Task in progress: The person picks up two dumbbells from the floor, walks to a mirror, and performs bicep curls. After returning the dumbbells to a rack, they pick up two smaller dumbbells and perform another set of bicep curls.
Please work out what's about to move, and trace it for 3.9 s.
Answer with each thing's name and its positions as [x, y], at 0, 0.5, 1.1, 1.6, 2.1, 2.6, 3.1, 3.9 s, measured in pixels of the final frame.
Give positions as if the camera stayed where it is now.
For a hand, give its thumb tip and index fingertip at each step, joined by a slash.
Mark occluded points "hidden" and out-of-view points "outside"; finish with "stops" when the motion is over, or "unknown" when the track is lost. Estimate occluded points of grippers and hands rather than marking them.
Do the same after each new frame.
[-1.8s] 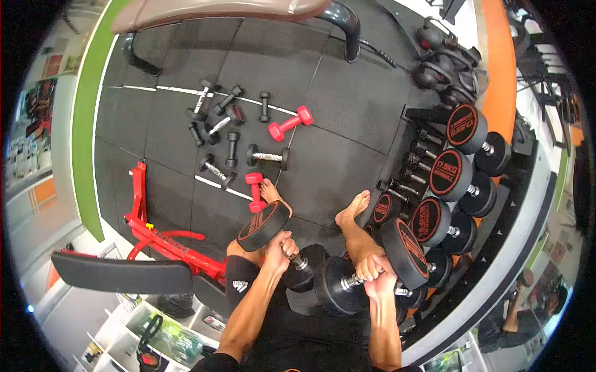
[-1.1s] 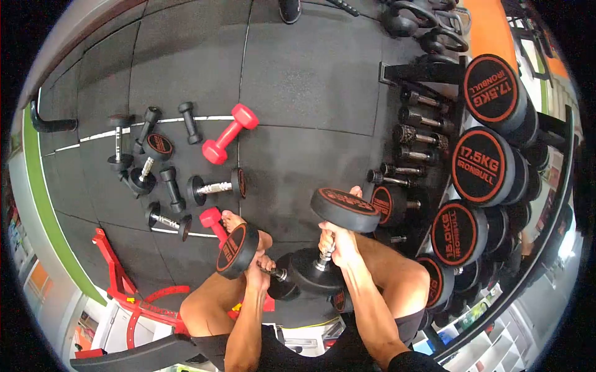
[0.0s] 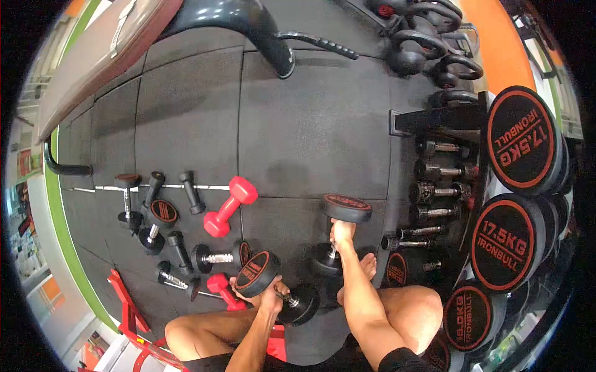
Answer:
large black dumbbell with chrome handle: [277, 290] [281, 261] [288, 258] [286, 259] [280, 263] stops
left hand: [279, 276]/[275, 287] [288, 247]/[285, 254] [286, 243]/[283, 246] [285, 242]/[285, 246] [272, 292]/[261, 282] outside unknown
right hand: [335, 217]/[333, 220] [337, 219]/[338, 224] [338, 218]/[340, 224] [337, 217]/[341, 224] [335, 271]/[353, 246] outside unknown

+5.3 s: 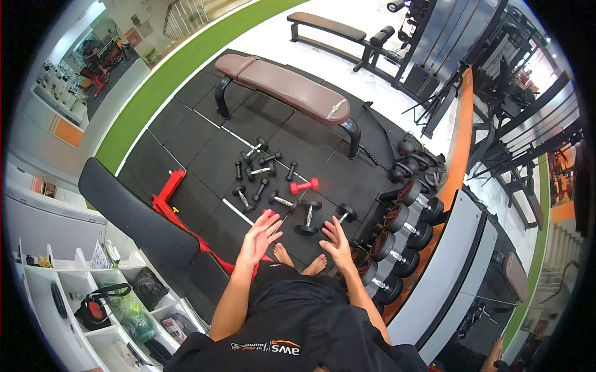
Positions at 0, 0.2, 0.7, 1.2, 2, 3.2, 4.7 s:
left hand: [265, 225]/[271, 210] [260, 225]/[263, 207] [263, 217]/[264, 198] [316, 197]/[316, 176] [391, 161]/[388, 137] [388, 146]/[379, 127] [284, 91]/[267, 92]
right hand: [322, 243]/[334, 217] [310, 239]/[324, 212] [315, 234]/[338, 206] [362, 218]/[380, 192] [428, 183]/[430, 149] [435, 170]/[431, 145] [313, 62]/[298, 56]

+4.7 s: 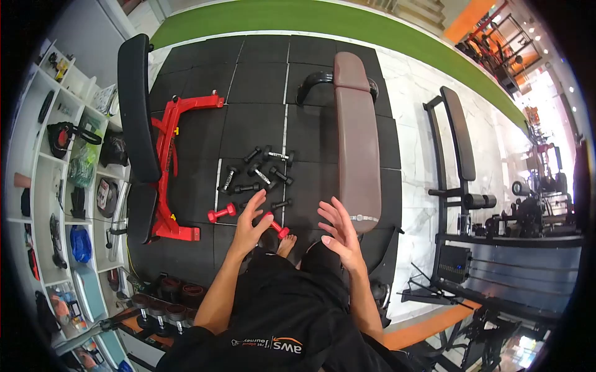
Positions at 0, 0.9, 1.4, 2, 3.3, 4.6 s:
left hand: [271, 217]/[262, 191] [274, 189]/[252, 171] [225, 186]/[203, 177] unknown
right hand: [322, 240]/[335, 199] [329, 168]/[319, 137] [272, 151]/[258, 128] [277, 73]/[257, 73] [250, 16]/[232, 25] [226, 75]/[223, 102]

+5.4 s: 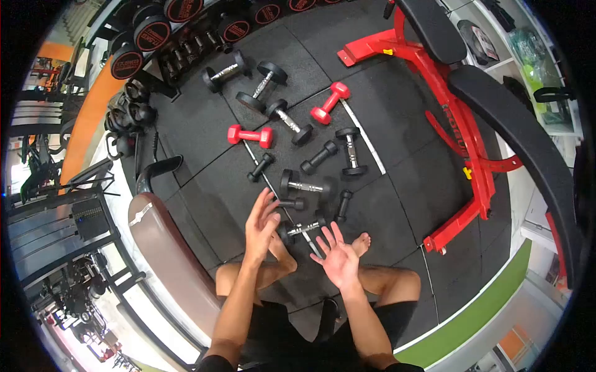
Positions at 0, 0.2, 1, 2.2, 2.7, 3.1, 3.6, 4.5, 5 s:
small black dumbbell: [261, 167] [261, 167] [261, 167] [261, 167] [260, 167] [264, 168] [268, 163] [272, 174] [276, 181]
left hand: [281, 216]/[268, 189] [298, 208]/[292, 183] [308, 185]/[305, 161] [260, 173]/[249, 155] [265, 171]/[259, 157] [267, 168]/[262, 160] [275, 164]/[271, 154] [286, 172]/[280, 170] [289, 176]/[283, 178]
right hand: [342, 242]/[333, 222] [335, 226]/[333, 209] [334, 189]/[323, 180] [327, 200]/[315, 181] [357, 202]/[348, 179] [352, 203]/[343, 181] [356, 198]/[353, 183] [339, 200]/[350, 199] [346, 202]/[346, 206]

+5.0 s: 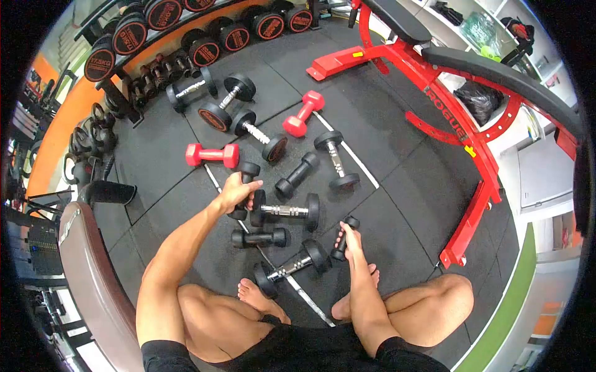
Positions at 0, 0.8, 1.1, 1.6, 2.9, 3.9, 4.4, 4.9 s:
small black dumbbell: [243, 191] [274, 174] [283, 198] [297, 187] hidden hidden hidden hidden
small black dumbbell: [345, 239] [344, 175] [357, 168] [341, 154] hidden hidden hidden hidden
left hand: [261, 182]/[253, 186] [297, 161]/[288, 171] [306, 182]/[296, 197] [319, 171]/[313, 184] unknown
right hand: [341, 223]/[342, 229] [327, 172]/[338, 180] [326, 176]/[336, 180] [315, 176]/[320, 186] unknown

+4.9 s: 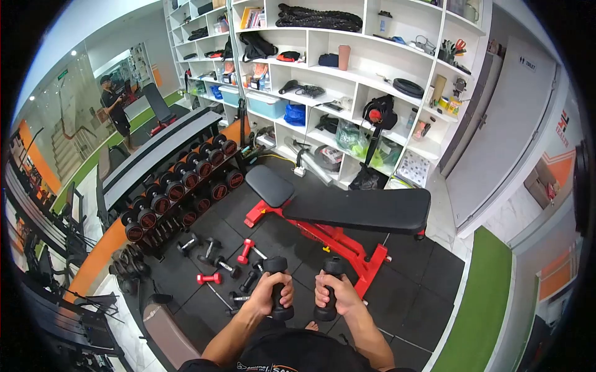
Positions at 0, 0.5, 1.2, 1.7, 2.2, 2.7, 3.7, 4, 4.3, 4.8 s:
small black dumbbell: [247, 266] [268, 232] [230, 176] [249, 149] [238, 137] [204, 139] [203, 117] [201, 117] [188, 117] [162, 121]
small black dumbbell: [329, 289] [306, 226] [263, 160] [274, 135] [259, 124] [230, 120] [218, 108] [212, 107] [200, 108] [175, 111]
right hand: [319, 278]/[323, 281] [294, 216]/[301, 222] [253, 157]/[260, 160] [265, 133]/[269, 134] [251, 123]/[254, 124] [224, 119]/[226, 120] [212, 108]/[214, 109] [206, 107]/[209, 108] [195, 108]/[196, 109] [171, 112]/[172, 113]

